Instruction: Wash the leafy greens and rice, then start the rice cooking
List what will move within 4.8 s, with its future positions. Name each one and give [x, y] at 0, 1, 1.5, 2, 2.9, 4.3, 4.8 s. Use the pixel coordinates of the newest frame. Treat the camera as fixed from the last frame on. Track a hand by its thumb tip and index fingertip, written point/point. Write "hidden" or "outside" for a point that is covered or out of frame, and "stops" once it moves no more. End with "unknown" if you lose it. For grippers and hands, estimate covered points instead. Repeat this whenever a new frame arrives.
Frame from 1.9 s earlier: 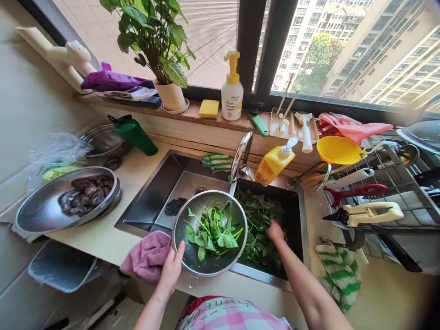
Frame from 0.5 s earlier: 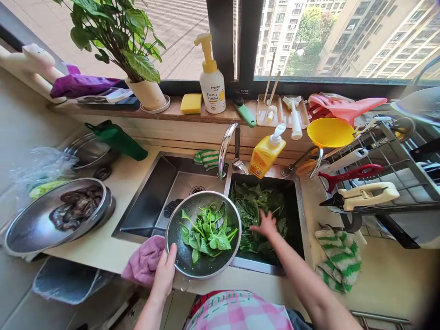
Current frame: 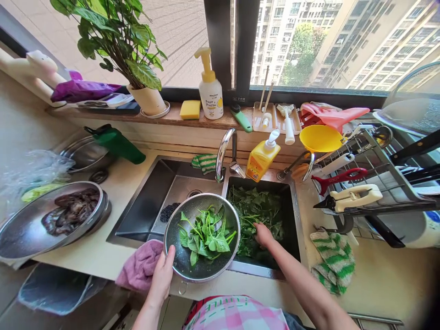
round metal colander: [202, 237] [204, 236] [211, 236] [212, 236] [214, 236] [204, 231] [202, 226]
bunch of leafy greens: [253, 232] [270, 211] [290, 218] [192, 240] [203, 231] hidden hidden
left hand: [174, 245]/[176, 239] [176, 245]/[181, 238] [181, 242]/[187, 234] unknown
right hand: [259, 234]/[254, 224] [279, 213]/[275, 205] [311, 224]/[309, 207] [215, 237]/[205, 226] [198, 261]/[193, 243] [259, 227]/[257, 217] [239, 240]/[244, 221]

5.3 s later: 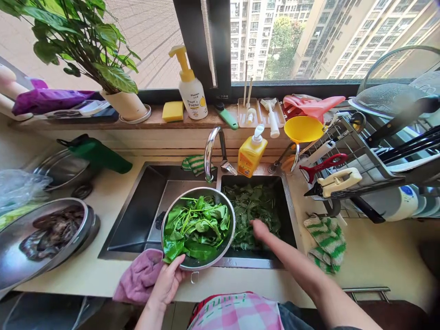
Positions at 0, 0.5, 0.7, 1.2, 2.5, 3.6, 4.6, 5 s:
round metal colander: [198, 228] [199, 228] [200, 228] [205, 226] [209, 227] [209, 226] [201, 237] [202, 236]
bunch of leafy greens: hidden hidden hidden [257, 219] [242, 216] [202, 224] hidden hidden
left hand: [187, 255]/[186, 245] [187, 256]/[186, 245] [189, 255]/[187, 245] [192, 252]/[191, 241] [191, 250]/[192, 236] [169, 232]/[183, 227] [180, 244]/[179, 237] [180, 244]/[181, 236]
right hand: [259, 226]/[253, 221] [251, 218]/[255, 208] [237, 246]/[235, 220] [263, 222]/[260, 217] [237, 207]/[245, 201] [219, 228]/[216, 216] [249, 228]/[245, 216] [253, 226]/[253, 222]

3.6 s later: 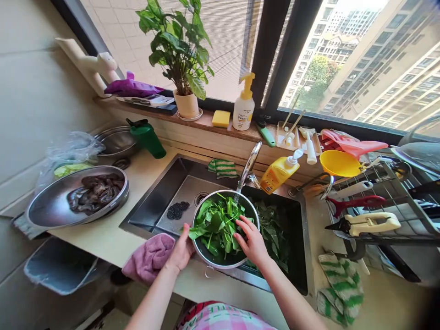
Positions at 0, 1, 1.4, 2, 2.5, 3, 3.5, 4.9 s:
round metal colander: [225, 229] [212, 239] [213, 238] [214, 237] [217, 237] [219, 235] [230, 237] [229, 237]
bunch of leafy greens: hidden hidden hidden hidden hidden [285, 231] [284, 238] [309, 226]
left hand: [190, 223]/[201, 222] [194, 238]/[192, 232] [194, 238]/[194, 231] [194, 237]/[194, 231] [196, 235]/[197, 229] [197, 234]/[199, 229] [199, 229]/[205, 226] [202, 229]/[205, 224]
right hand: [237, 234]/[235, 221] [255, 245]/[253, 232] [261, 245]/[260, 240] [258, 246]/[264, 231] [256, 251]/[254, 248] [288, 229]/[287, 231] [284, 235]/[285, 236] [325, 250]/[338, 242]

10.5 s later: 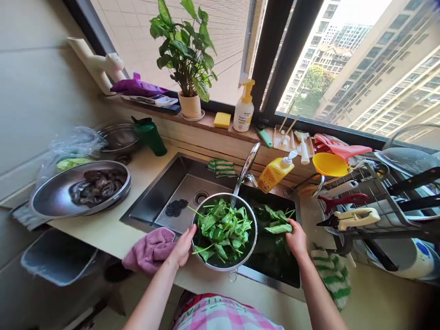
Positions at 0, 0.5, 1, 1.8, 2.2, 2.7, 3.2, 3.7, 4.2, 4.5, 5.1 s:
bunch of leafy greens: [278, 223] [291, 222] [226, 224] [276, 217] hidden hidden hidden hidden hidden hidden hidden
right hand: [286, 231]/[280, 220] [305, 230]/[298, 217] [240, 231]/[233, 217] [288, 228]/[287, 214] [260, 230]/[256, 221] [236, 227]/[237, 229] [255, 219]/[253, 223] [241, 238]/[239, 240] [243, 252]/[239, 251] [242, 222]/[239, 223] [229, 225]/[230, 228]

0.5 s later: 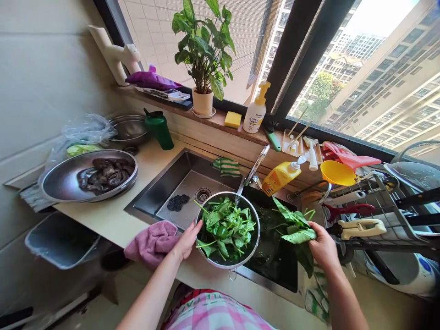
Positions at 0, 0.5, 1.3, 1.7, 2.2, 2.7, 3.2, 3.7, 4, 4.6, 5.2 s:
bunch of leafy greens: [296, 228] [233, 223] [281, 221] hidden hidden hidden hidden hidden hidden hidden hidden
right hand: [310, 237]/[303, 224] [246, 231]/[240, 217] [293, 234]/[292, 219] [264, 232]/[260, 223] [241, 227]/[241, 229] [262, 221]/[258, 225] [246, 238]/[244, 240] [247, 252]/[242, 251] [247, 223]/[244, 223] [233, 224]/[234, 227] [260, 218]/[265, 221]

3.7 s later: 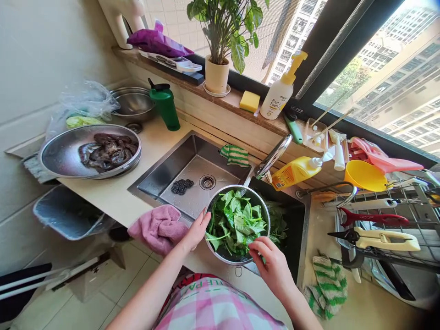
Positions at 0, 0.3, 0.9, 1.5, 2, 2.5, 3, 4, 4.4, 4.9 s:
round metal colander: [237, 225] [237, 225] [238, 226] [236, 223] [234, 221] [209, 219] [212, 220] [243, 223] stops
wilted leaf with stem: hidden hidden hidden [272, 221] [236, 211] outside hidden hidden hidden hidden
left hand: [210, 212]/[209, 205] [210, 212]/[211, 205] [211, 214]/[212, 206] [209, 216]/[212, 212] [199, 221]/[203, 215] [176, 229]/[186, 218] [182, 218]/[189, 211] [220, 218]/[220, 212] stops
right hand: [253, 249]/[248, 247] [256, 219]/[252, 219] [240, 217]/[241, 221] [272, 217]/[277, 220] [234, 206]/[238, 198] [6, 212]/[13, 205] [173, 169]/[176, 168] [241, 224]/[252, 209] [231, 245]/[228, 238] [245, 245]/[241, 230]

